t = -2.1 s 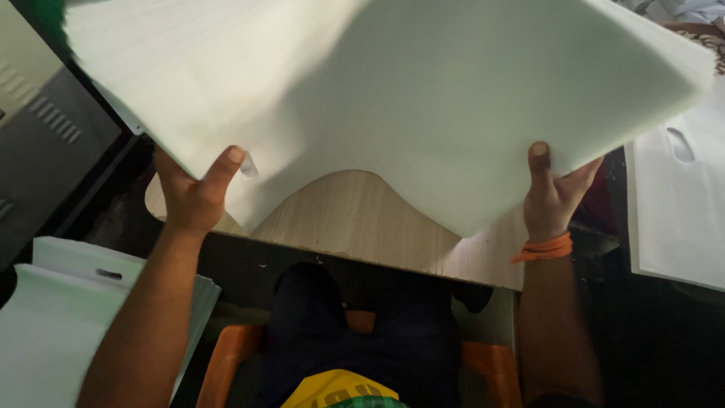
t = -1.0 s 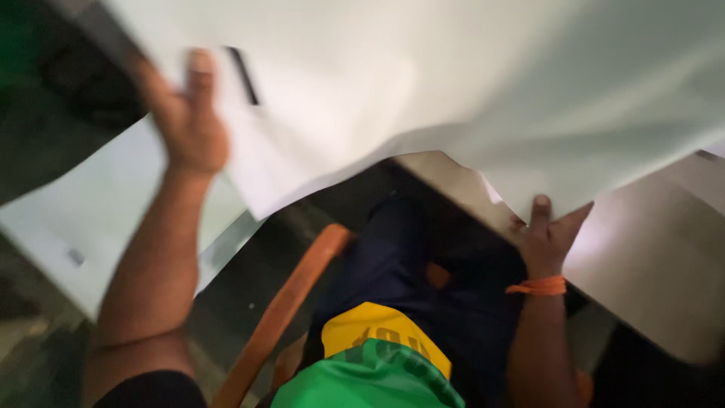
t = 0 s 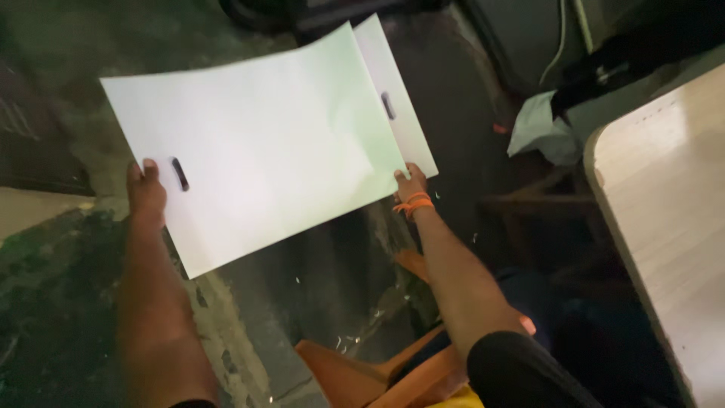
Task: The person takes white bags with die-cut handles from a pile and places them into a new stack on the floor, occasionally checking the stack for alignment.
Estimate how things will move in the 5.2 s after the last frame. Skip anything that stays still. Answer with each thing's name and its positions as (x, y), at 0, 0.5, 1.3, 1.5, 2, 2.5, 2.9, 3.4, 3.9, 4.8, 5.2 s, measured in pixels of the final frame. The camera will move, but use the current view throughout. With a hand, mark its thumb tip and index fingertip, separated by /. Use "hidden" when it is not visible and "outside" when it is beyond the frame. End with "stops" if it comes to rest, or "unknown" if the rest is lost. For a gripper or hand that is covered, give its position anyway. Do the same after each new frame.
bundle of white die-cut bags: (266, 153) (282, 168) (286, 130) (285, 133) (285, 133) (564, 284) stops
bundle of white die-cut bags: (724, 152) (724, 152) (724, 152) (724, 152) (724, 152) (724, 152) (724, 152) (724, 152) outside outside outside
left hand: (151, 157)/(148, 163) (188, 228)/(178, 230) (186, 193)/(177, 189) (185, 194)/(174, 191) (187, 189)/(169, 188) (212, 238)/(162, 205) (263, 168)/(210, 135) (687, 193)/(716, 141) outside (695, 129)/(682, 93) (552, 214)/(538, 161)
right hand: (397, 171)/(398, 169) (410, 199)/(420, 177) (443, 288)/(447, 286) (441, 289)/(445, 288) (442, 290)/(445, 289) (430, 286)/(436, 281) (643, 318)/(691, 314) outside outside outside outside

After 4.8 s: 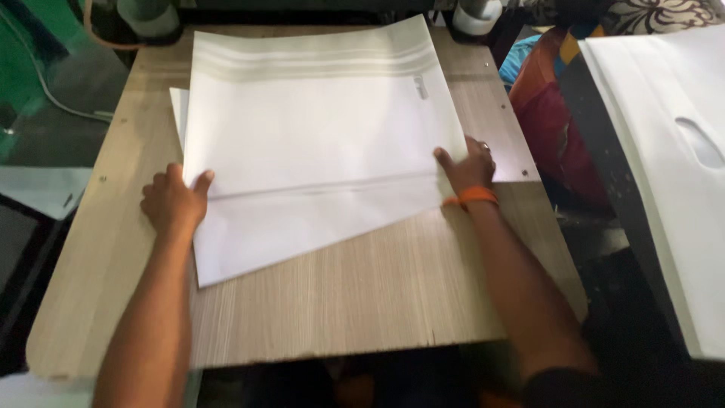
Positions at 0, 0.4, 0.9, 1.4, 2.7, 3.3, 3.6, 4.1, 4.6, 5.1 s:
bundle of white die-cut bags: (317, 136) (312, 252) (335, 265) (342, 321) (346, 267) (335, 287) (332, 291) (324, 254) (217, 258) (217, 277)
left hand: (211, 176)/(177, 170) (150, 391)/(89, 377) outside/(171, 402) outside/(105, 407) (164, 300)/(135, 270) (148, 343)/(107, 332) (131, 368)/(124, 347) (125, 269)/(107, 256) outside outside
right hand: (434, 151)/(464, 137) (476, 309)/(519, 275) (500, 308)/(503, 278) (528, 367)/(536, 339) (505, 299)/(513, 278) (503, 346)/(522, 317) (514, 358)/(520, 325) (486, 222)/(499, 184) (619, 251)/(658, 191) (642, 280)/(689, 203)

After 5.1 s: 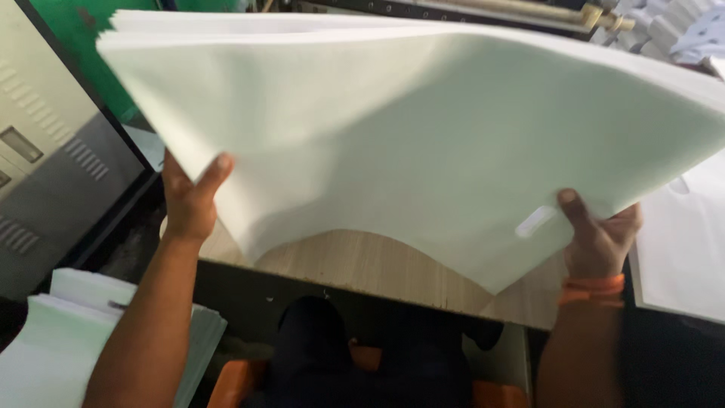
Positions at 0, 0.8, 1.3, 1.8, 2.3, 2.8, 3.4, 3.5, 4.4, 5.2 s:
bundle of white die-cut bags: (385, 136) (374, 259) (371, 222) (375, 140) (379, 131) (337, 182) (56, 365) (36, 377) (91, 352) (75, 360)
left hand: (226, 154)/(208, 124) (218, 246)/(230, 227) (266, 199)/(268, 190) (243, 164)/(213, 138) (272, 209)/(237, 170) (198, 229)/(184, 212) outside outside outside outside
right hand: (564, 191)/(592, 162) (527, 283)/(523, 270) (489, 218)/(488, 206) (563, 184)/(597, 153) (498, 238)/(538, 206) (450, 264)/(475, 238) (171, 280)/(167, 261) (168, 288)/(166, 273) (230, 290)/(235, 294) (203, 322)/(199, 303)

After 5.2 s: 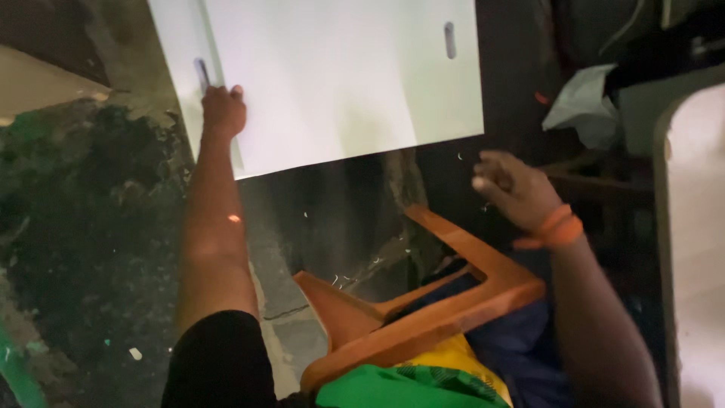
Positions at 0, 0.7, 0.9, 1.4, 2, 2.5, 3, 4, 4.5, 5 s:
bundle of white die-cut bags: (346, 57) outside stops
left hand: (237, 89)/(229, 97) (411, 142)/(417, 79) (405, 135)/(418, 74) (399, 132)/(410, 69) outside outside outside outside unknown
right hand: (483, 183)/(490, 157) (558, 286)/(557, 274) (549, 291)/(551, 280) (557, 284)/(551, 276) outside outside outside outside (696, 383)/(708, 389) outside

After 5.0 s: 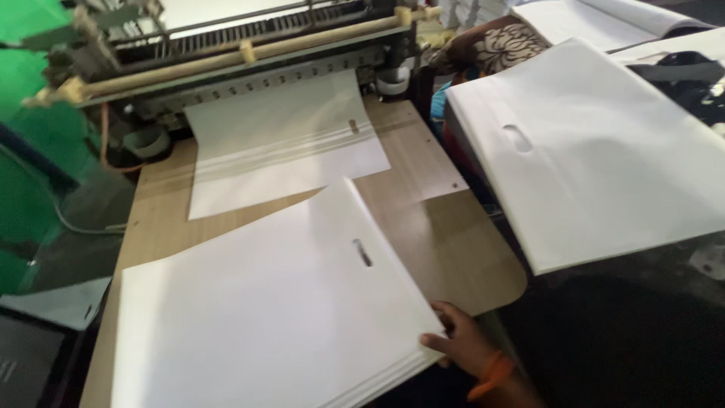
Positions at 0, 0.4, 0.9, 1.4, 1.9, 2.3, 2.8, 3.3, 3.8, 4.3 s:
bundle of white die-cut bags: (266, 317) (275, 339) (259, 335) (201, 249) (199, 257) (202, 257) (226, 197) (288, 344) (255, 301) (225, 279)
right hand: (422, 336)/(427, 304) (418, 284)/(426, 270) (364, 262)/(363, 255) (384, 196)/(405, 157) (397, 208)/(419, 164) (398, 223)/(401, 177) (371, 139)/(384, 115) (433, 296)/(424, 282) (376, 230)/(374, 213) (398, 201)/(423, 160)

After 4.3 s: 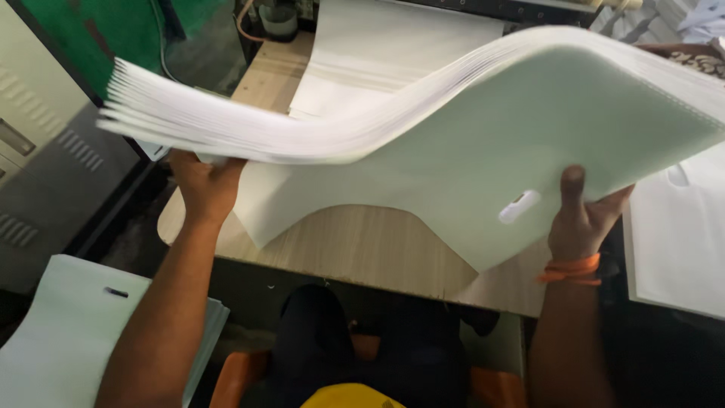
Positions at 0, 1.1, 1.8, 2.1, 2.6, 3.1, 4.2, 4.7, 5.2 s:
bundle of white die-cut bags: (391, 159) (392, 158) (386, 261) (338, 262) (97, 258) (122, 316) (80, 364) (86, 355) (88, 354)
left hand: (250, 141)/(232, 124) (265, 165)/(259, 137) (276, 225)/(268, 230) (198, 272)/(203, 269) outside outside outside outside outside
right hand: (570, 168)/(612, 142) (508, 270)/(535, 244) (530, 348)/(521, 335) (451, 309)/(462, 289) (225, 180)/(228, 179) (236, 253)/(238, 256) (207, 266)/(214, 261) (209, 264)/(217, 259) (214, 262)/(225, 260)

